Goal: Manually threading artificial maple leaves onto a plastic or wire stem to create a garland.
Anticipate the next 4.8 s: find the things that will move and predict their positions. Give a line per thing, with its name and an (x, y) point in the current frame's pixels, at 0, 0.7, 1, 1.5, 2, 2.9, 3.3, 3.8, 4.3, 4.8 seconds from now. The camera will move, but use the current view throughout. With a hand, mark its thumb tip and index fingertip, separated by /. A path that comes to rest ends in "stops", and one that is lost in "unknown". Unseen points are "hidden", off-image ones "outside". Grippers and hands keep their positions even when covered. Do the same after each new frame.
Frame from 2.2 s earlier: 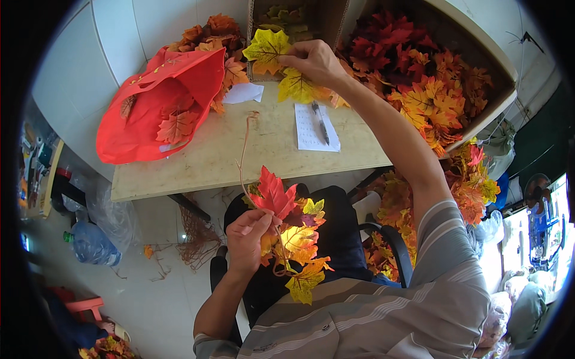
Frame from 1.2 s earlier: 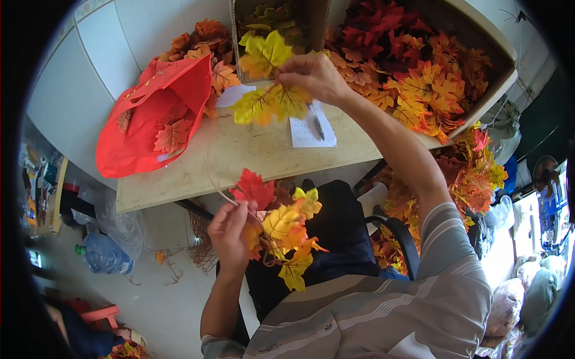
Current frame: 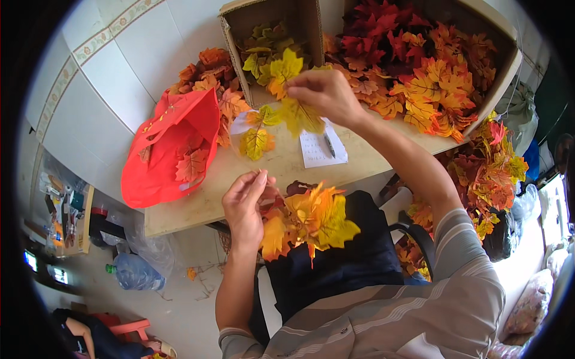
maple leaf garland on brown stem: (304, 218) (328, 270) (329, 269) (330, 274) (332, 271) (336, 267) (336, 268) stops
yellow-green leaf sprig: (292, 90) (323, 212) (319, 211) (319, 213) (328, 218) (337, 218) stops
left hand: (260, 177)/(264, 170) (312, 248)/(316, 242) (315, 247)/(318, 241) (316, 246)/(319, 242) (325, 252)/(325, 250) (329, 249)/(330, 245) stops
right hand: (293, 90)/(292, 88) (328, 238)/(324, 232) (328, 240)/(322, 234) (331, 243)/(326, 236) (334, 244)/(332, 239) (341, 241)/(337, 238) (343, 238)/(337, 234) (342, 239)/(337, 235) (344, 245)/(340, 241) (345, 239)/(339, 235)

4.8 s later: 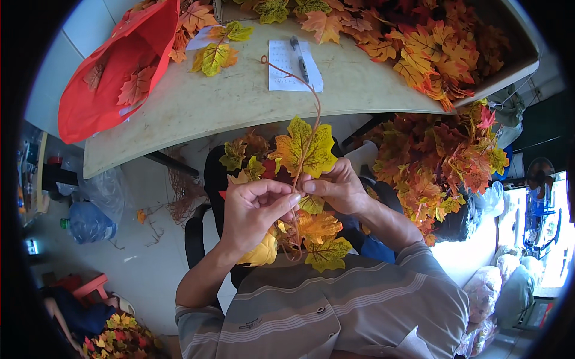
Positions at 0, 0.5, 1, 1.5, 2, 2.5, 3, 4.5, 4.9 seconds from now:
maple leaf garland on brown stem: (293, 224) (292, 226) (293, 228) (294, 228) (298, 226) (299, 224) (300, 225) (302, 234) (297, 229)
yellow-green leaf sprig: (304, 154) (289, 159) (295, 160) (296, 159) (301, 157) (306, 159) (307, 163) (308, 170) (301, 166)
right hand: (309, 186)/(303, 179) (311, 181)/(301, 183) (309, 186)/(303, 182) (305, 193)/(306, 189) (306, 197)/(306, 191) (305, 200)/(303, 192) (306, 201)/(303, 193) (304, 208)/(300, 199) (293, 202)/(289, 193)

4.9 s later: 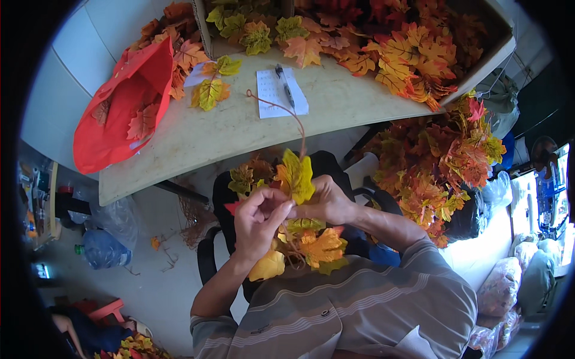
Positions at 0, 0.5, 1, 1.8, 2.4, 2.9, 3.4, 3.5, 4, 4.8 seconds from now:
maple leaf garland on brown stem: (298, 241) (281, 232) (258, 218) (251, 210) (246, 208) (249, 207) (247, 222) stops
yellow-green leaf sprig: (296, 183) (273, 187) (240, 198) (261, 200) (258, 196) (263, 196) (271, 225) (274, 226) (281, 235) (282, 236)
peach maple leaf sprig: (305, 50) (305, 50) (305, 50) (304, 51) (332, 54) (335, 70) (274, 189) (276, 190) (280, 201) (281, 203)
left hand: (289, 206)/(287, 201) (262, 196)/(260, 194) (220, 207)/(220, 191) (243, 206)/(241, 203) (249, 209)/(245, 206) (255, 208)/(252, 205) (256, 213)/(255, 209) (256, 214)/(255, 209) (267, 220)/(267, 214) (266, 220)/(270, 214)
right hand: (292, 216)/(288, 208) (274, 221)/(277, 214) (261, 222)/(260, 213) (302, 48)/(314, 45) (324, 53)/(331, 51) (336, 78)/(329, 72) (281, 204)/(274, 197) (282, 203)/(274, 196) (287, 212)/(279, 203) (289, 214)/(278, 197)

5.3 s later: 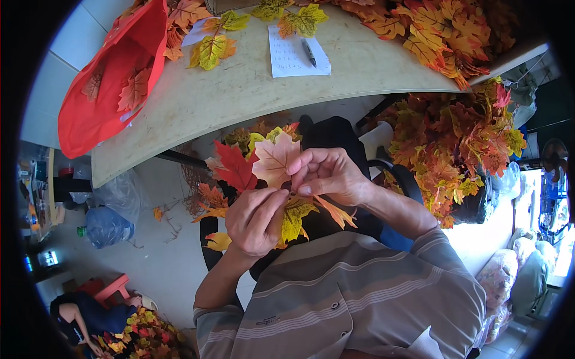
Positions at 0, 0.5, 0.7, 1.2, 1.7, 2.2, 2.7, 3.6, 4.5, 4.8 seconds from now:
yellow-green leaf sprig: (296, 215) (297, 216) (298, 217) (298, 217) (298, 214) (291, 222) (289, 223) (293, 229) (267, 234) (260, 242)
peach maple leaf sprig: (292, 178) (295, 176) (297, 177) (295, 177) (299, 172) (303, 171) (297, 174) (310, 192) (288, 200) (260, 197)
left hand: (277, 197)/(282, 192) (281, 197)/(283, 190) (281, 198)/(283, 191) (284, 199)/(285, 192) (282, 196)/(291, 187) (285, 198)/(285, 187) (283, 200)/(283, 190) (298, 196)/(298, 186) (254, 180)/(257, 173) (252, 192)/(249, 170)
right hand: (302, 190)/(290, 172) (302, 194)/(294, 174) (302, 194)/(295, 174) (302, 193)/(295, 177) (304, 188)/(297, 177) (303, 184)/(299, 172) (298, 189)/(294, 179) (284, 185)/(273, 182) (302, 214)/(284, 189) (291, 228)/(290, 220)

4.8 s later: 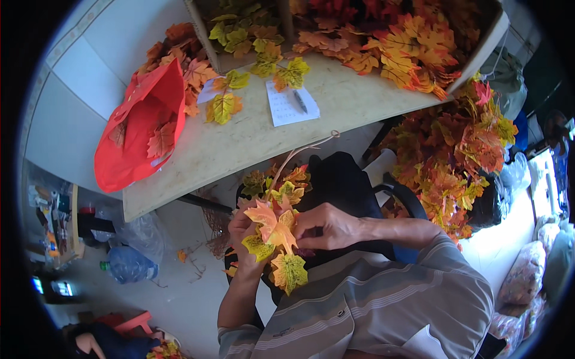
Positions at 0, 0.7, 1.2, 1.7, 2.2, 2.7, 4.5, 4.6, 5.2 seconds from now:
maple leaf garland on brown stem: (273, 224) (269, 226) (273, 224) (270, 229) (268, 228) (255, 232) (265, 230) stops
yellow-green leaf sprig: (277, 262) (270, 267) (276, 268) (277, 261) (276, 258) (272, 259) (264, 264) (265, 263) (273, 263)
peach maple leaf sprig: (273, 224) (255, 218) (256, 223) (291, 237) (285, 222) (283, 221) (286, 232) (286, 231) (295, 231)
speckled red-orange leaf sprig: hidden hidden hidden hidden hidden hidden (161, 122) (160, 120) (175, 87)
left hand: (266, 220)/(263, 205) (256, 220)/(263, 210) (239, 222)/(267, 201) (263, 210)/(262, 207) (258, 209)/(261, 205) (259, 205)/(261, 201) (252, 204)/(259, 204) (252, 204)/(259, 204) (263, 205)/(269, 204)
right hand: (302, 248)/(301, 242) (275, 252)/(273, 241) (274, 245)/(267, 213) (291, 250)/(283, 238) (307, 229)/(294, 212) (178, 119)/(177, 116) (171, 109)/(171, 107) (171, 107)/(171, 106) (181, 90)/(182, 81)

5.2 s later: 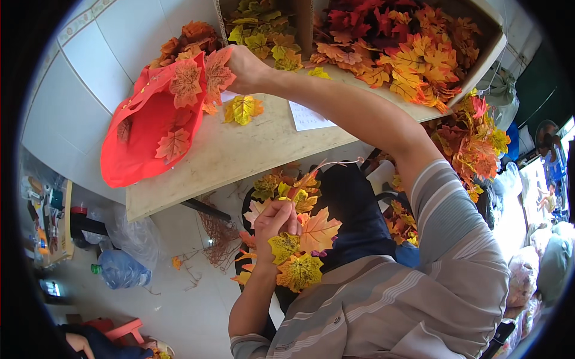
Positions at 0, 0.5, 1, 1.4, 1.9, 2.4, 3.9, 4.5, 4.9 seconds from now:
yellow-green leaf sprig: (295, 263) (294, 261) (293, 260) (305, 264) (306, 265) (305, 265) (312, 261) (302, 256) (313, 252)
peach maple leaf sprig: (317, 231) (316, 227) (309, 222) (326, 236) (327, 239) (328, 239) (334, 236) (315, 212) (312, 207)
speckled red-orange leaf sprig: (201, 79) (190, 84) (251, 126) (315, 191) (316, 195) (319, 194) (316, 206) (292, 187) (294, 183)
left hand: (286, 205)/(292, 205) (287, 204)/(292, 203) (284, 205)/(288, 202) (306, 218)/(308, 215) (308, 220)/(309, 217) (309, 219)/(310, 217) (314, 225)/(310, 224) (295, 210)/(287, 206) (305, 210)/(303, 197)
right hand: (207, 82)/(208, 75) (201, 95)/(199, 92) (261, 126)/(258, 135) (322, 194)/(313, 193) (325, 199)/(315, 198) (327, 195)/(317, 196) (324, 217)/(318, 202) (329, 191)/(326, 192) (327, 200)/(326, 204)

